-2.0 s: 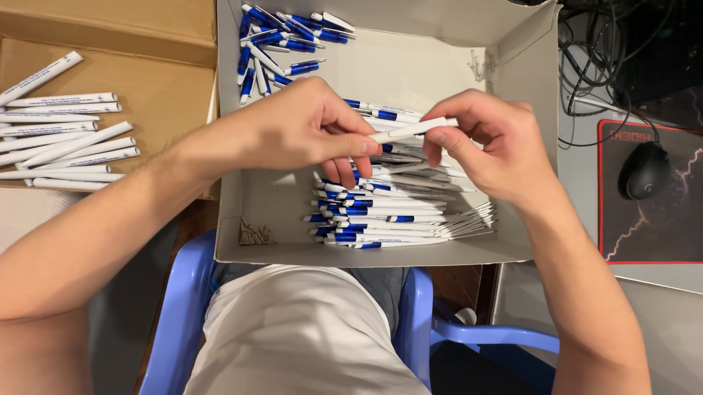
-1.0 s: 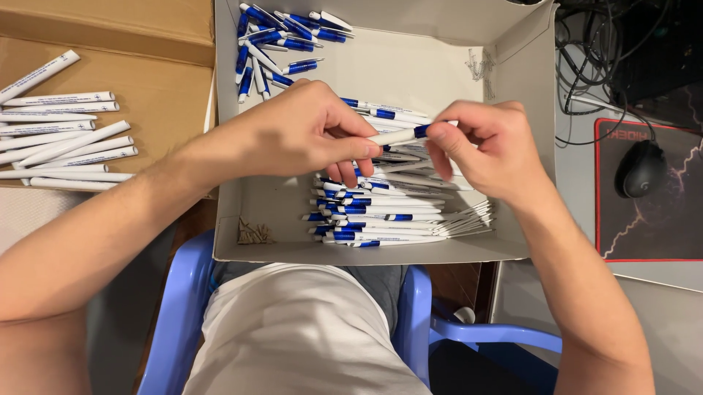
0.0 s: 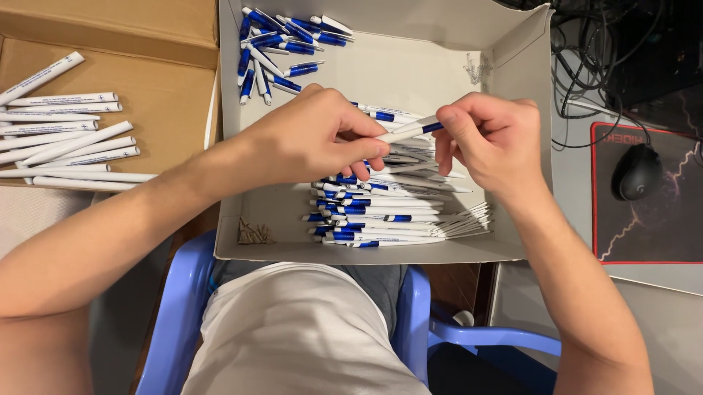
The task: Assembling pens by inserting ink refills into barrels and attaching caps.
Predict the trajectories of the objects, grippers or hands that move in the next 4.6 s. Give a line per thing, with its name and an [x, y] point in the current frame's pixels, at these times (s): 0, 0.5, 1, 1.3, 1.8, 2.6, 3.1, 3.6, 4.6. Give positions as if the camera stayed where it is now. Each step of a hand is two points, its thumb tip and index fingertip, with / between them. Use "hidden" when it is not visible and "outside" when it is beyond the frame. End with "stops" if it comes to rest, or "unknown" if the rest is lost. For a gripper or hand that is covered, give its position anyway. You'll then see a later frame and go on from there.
white pen barrel: [380, 139] [366, 132] [372, 138] [381, 135] [374, 137] [384, 129] [385, 109] [384, 94] [370, 99]
blue pen cap with white clip: [436, 125] [429, 84] [439, 99] [449, 93] [441, 105] [429, 127] [426, 109] [449, 94] [431, 108]
left hand: [383, 149]/[375, 176] [382, 129]/[383, 159] [385, 136]/[387, 164] [392, 137]/[396, 163] [391, 140]/[393, 169] [384, 131]/[385, 151] [382, 99]/[373, 123] [377, 73]/[357, 123] [377, 103]/[377, 94]
right hand: [441, 105]/[440, 139] [451, 104]/[443, 63] [451, 97]/[446, 84] [479, 78]/[442, 69] [461, 86]/[423, 80] [433, 117]/[426, 134] [425, 103]/[419, 98] [427, 105]/[431, 85] [435, 100]/[424, 79]

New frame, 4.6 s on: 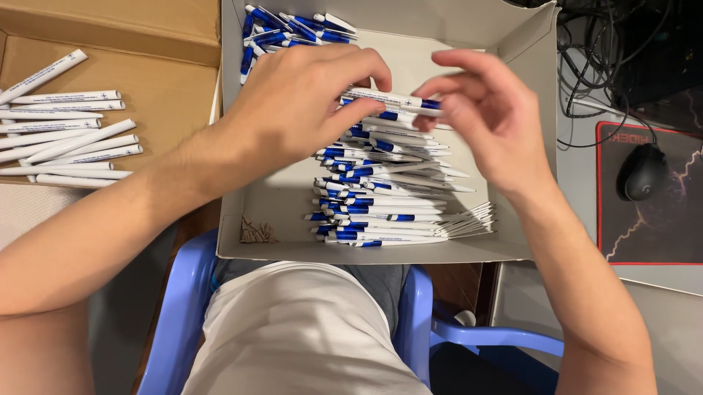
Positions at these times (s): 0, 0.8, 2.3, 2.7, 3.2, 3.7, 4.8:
white pen barrel: [373, 97] [369, 84] [379, 136] [379, 141] [375, 143] [380, 139] [378, 168]
blue pen cap with white clip: [435, 105] [440, 96] [469, 131] [456, 144] [467, 131] [501, 112] [475, 166]
left hand: [380, 101]/[380, 91] [367, 90]/[368, 99] [370, 138]/[389, 136] [374, 143]/[395, 139] [380, 152]/[398, 156] [380, 151]/[385, 176] [372, 180]/[387, 199]
right hand: [439, 97]/[428, 76] [439, 107]/[436, 87] [444, 156]/[437, 141] [411, 159]/[413, 159] [417, 142]/[416, 148] [432, 119]/[433, 114] [428, 147]/[422, 155]

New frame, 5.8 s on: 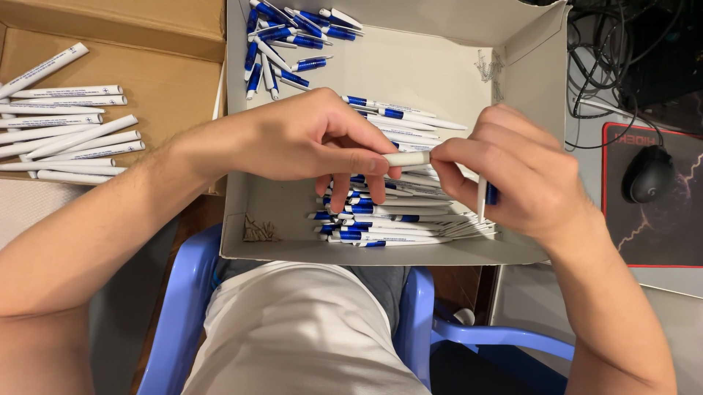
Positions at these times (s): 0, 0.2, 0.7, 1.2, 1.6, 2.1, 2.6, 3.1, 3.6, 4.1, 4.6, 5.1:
white pen barrel: [390, 160] [386, 163] [389, 161] [385, 157] [382, 158] [380, 160] [381, 161] [382, 166] [390, 157] [391, 151] [389, 145] [384, 120]
blue pen cap with white clip: [485, 195] [475, 189] [482, 180] [497, 178] [485, 177] [480, 176] [481, 186] [479, 229] [526, 289] [540, 295] [478, 226] [509, 124]
thin white ink refill: hidden hidden hidden hidden [426, 159] [423, 159] [424, 161] [435, 185] [447, 212] [447, 208] hidden hidden
left hand: [388, 171]/[397, 191] [386, 174]/[396, 192] [386, 169]/[396, 187] [383, 165]/[396, 182] [380, 165]/[393, 184] [381, 168]/[392, 186] [385, 167]/[398, 183] [385, 177]/[405, 175] [391, 171]/[415, 167] [391, 163]/[416, 159] [392, 156]/[416, 153] [385, 130]/[404, 135]
right hand: [436, 147]/[439, 151] [428, 161]/[432, 163] [430, 156]/[435, 159] [444, 151]/[449, 152] [436, 157]/[440, 154] [434, 155]/[435, 159] [434, 161]/[437, 163] [430, 175]/[420, 175] [476, 232]/[488, 231] [490, 221]/[496, 230] [438, 154]/[433, 149] [469, 154]/[476, 80]

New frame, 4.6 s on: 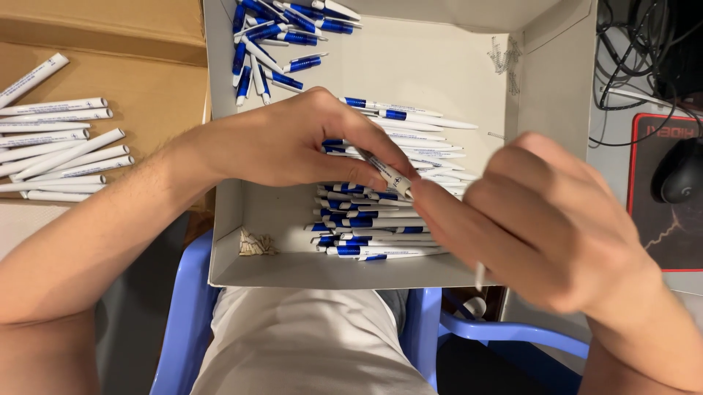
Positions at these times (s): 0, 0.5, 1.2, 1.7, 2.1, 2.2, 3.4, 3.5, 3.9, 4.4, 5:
white pen barrel: [382, 170] [374, 143] [359, 156] [360, 155] [362, 155] [363, 150] [365, 140] [362, 139] [362, 143] stops
blue pen cap with white clip: [480, 274] [517, 147] [445, 162] [445, 160] [438, 160] [439, 157] [431, 147] [429, 142] [433, 147] [435, 145] [430, 151]
left hand: [385, 184]/[413, 177] [377, 155]/[399, 156] [368, 165]/[381, 161] [367, 174]/[377, 167] [381, 183]/[391, 168] [380, 176]/[399, 157] [365, 162]/[367, 161] [363, 164]/[363, 164] [364, 163]/[362, 166] [363, 165]/[359, 166] [364, 171]/[360, 174]
right hand: [436, 186]/[430, 182] [474, 178]/[483, 94] [434, 175]/[438, 155] [421, 179]/[433, 154] [407, 186]/[416, 160] [410, 180]/[416, 158] [437, 145]/[433, 183] [432, 158]/[431, 154] [427, 163]/[429, 158] [427, 166]/[428, 153] [434, 159]/[432, 181]

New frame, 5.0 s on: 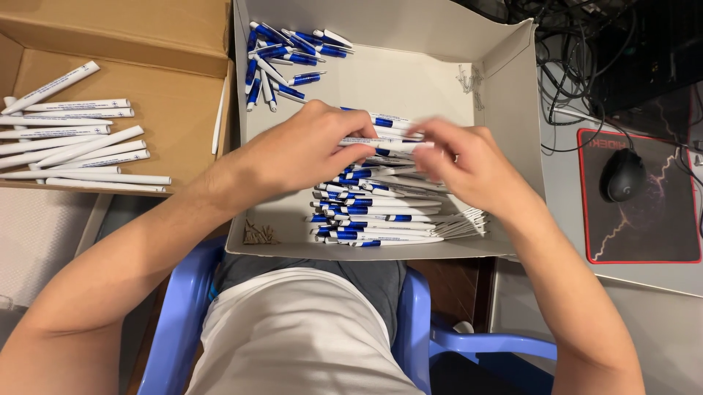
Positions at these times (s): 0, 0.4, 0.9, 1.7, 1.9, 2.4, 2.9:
white pen barrel: [356, 143] [359, 141] [410, 135] [395, 145] [399, 147] [406, 151] [406, 151]
blue pen cap with white clip: [415, 147] [422, 140] [456, 99] [374, 137] [371, 145] [363, 163] [363, 163]
left hand: [363, 150]/[359, 154] [370, 146]/[365, 152] [415, 150]/[393, 158] [281, 76]/[284, 83] [269, 78]/[279, 90] [270, 77]/[285, 91] [362, 110]/[355, 104]
right hand: [420, 141]/[420, 160] [417, 146]/[420, 141] [438, 113]/[444, 63] [379, 150]/[363, 131] [366, 168]/[351, 142] [481, 89]/[480, 94] [474, 88]/[479, 89]

